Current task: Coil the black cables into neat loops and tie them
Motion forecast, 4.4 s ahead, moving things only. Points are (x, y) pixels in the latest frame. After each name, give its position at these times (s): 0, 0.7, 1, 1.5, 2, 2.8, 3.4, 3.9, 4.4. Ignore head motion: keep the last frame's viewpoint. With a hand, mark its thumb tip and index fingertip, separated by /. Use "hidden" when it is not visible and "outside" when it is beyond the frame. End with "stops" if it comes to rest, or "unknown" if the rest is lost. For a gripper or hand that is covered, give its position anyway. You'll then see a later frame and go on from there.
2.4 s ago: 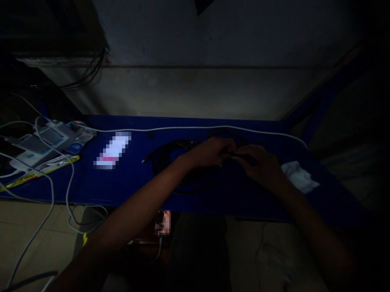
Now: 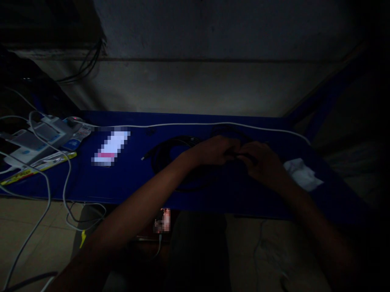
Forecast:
left hand: (230, 156)/(238, 156) (228, 157)/(233, 157) (227, 156)/(233, 159) (233, 153)/(236, 152) (235, 141)/(235, 141) (227, 152)/(231, 153) (232, 148)/(238, 146) (236, 149)/(239, 150) (235, 151)/(237, 151)

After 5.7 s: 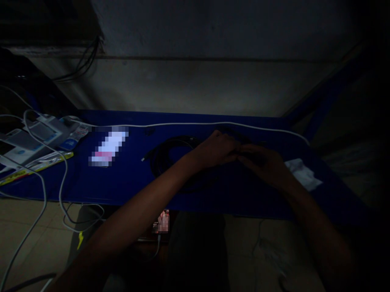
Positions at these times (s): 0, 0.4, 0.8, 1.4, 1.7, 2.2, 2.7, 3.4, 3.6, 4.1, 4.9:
small black cable coil: (236, 147) (238, 146) (236, 147) (237, 147) (236, 148) (236, 149) (236, 149) (236, 149) (242, 149) (244, 145) (243, 142)
short black cable tie: (150, 132) (150, 132) (150, 132) (150, 132) (150, 132) (150, 132) (150, 132) (150, 132) (150, 132) (150, 132) (152, 124)
left hand: (236, 153)/(239, 153) (238, 152)/(242, 153) (237, 153)/(240, 155) (231, 158)/(234, 159) (228, 159)/(234, 163) (229, 159)/(235, 164) (229, 159)/(233, 160) (232, 152)/(236, 157) (234, 139)/(239, 143) (149, 157)/(158, 152) (167, 190)/(169, 179)

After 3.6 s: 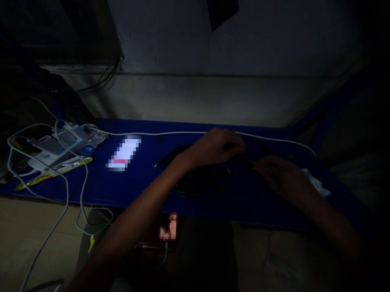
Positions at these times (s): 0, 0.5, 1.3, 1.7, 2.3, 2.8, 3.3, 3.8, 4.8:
short black cable tie: (161, 140) (161, 140) (163, 132) (162, 125) (191, 128) (194, 129) (187, 136) (192, 134) hidden
left hand: (243, 149)/(248, 153) (167, 164)/(175, 160) (181, 195)/(182, 184) (180, 195)/(181, 183) (183, 154)/(187, 144) (183, 146)/(189, 143) (187, 141)/(183, 140) (184, 141)/(187, 136) (186, 141)/(193, 141)
right hand: (257, 170)/(250, 167) (259, 169)/(259, 154) (162, 133)/(160, 130) (160, 127)/(160, 128) (189, 128)/(194, 128) (194, 128)/(196, 131) (188, 134)/(192, 136) (194, 132)/(198, 134) (192, 132)/(195, 136)

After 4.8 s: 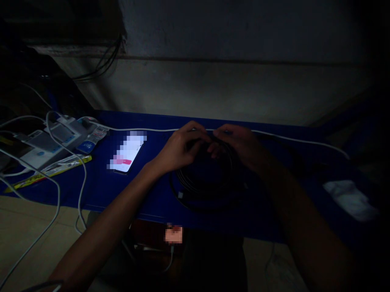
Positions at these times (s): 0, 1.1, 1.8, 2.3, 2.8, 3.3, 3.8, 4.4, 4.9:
left hand: (203, 143)/(212, 143) (215, 152)/(213, 143) (212, 147)/(214, 144) (212, 145)/(212, 141) (214, 147)/(211, 141) (210, 145)/(212, 140) (209, 145)/(213, 142) (205, 145)/(206, 143) (201, 144)/(200, 144)
right hand: (211, 131)/(213, 136) (208, 136)/(209, 138) (207, 135)/(210, 137) (207, 135)/(210, 138) (206, 136)/(210, 138) (205, 136)/(209, 138) (206, 136)/(209, 138) (205, 139)/(208, 141) (203, 142)/(205, 142)

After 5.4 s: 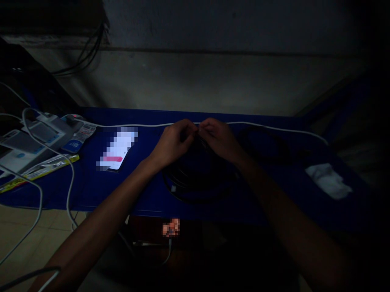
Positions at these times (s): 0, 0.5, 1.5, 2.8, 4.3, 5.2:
short black cable tie: (198, 129) (216, 111) (203, 126) stops
left hand: (192, 135)/(198, 132) (217, 115)/(214, 116) (202, 128)/(201, 128) (198, 130)/(200, 126) (199, 132)/(201, 127) (199, 135)/(202, 129)
right hand: (194, 129)/(199, 130) (212, 111)/(211, 118) (203, 129)/(205, 127) (201, 134)/(203, 131) (202, 130)/(204, 130) (205, 128)/(205, 129)

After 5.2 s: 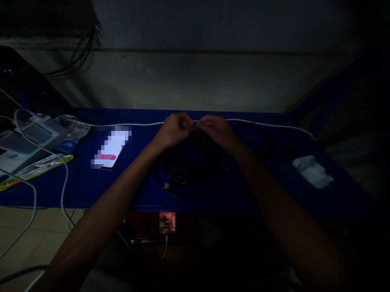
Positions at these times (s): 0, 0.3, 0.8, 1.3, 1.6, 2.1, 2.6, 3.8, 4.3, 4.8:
right hand: (195, 124)/(197, 126) (193, 127)/(194, 128) (190, 129)/(192, 129) (189, 130)/(192, 129) (190, 129)/(193, 128) (190, 128)/(194, 126) (191, 129)/(194, 127) stops

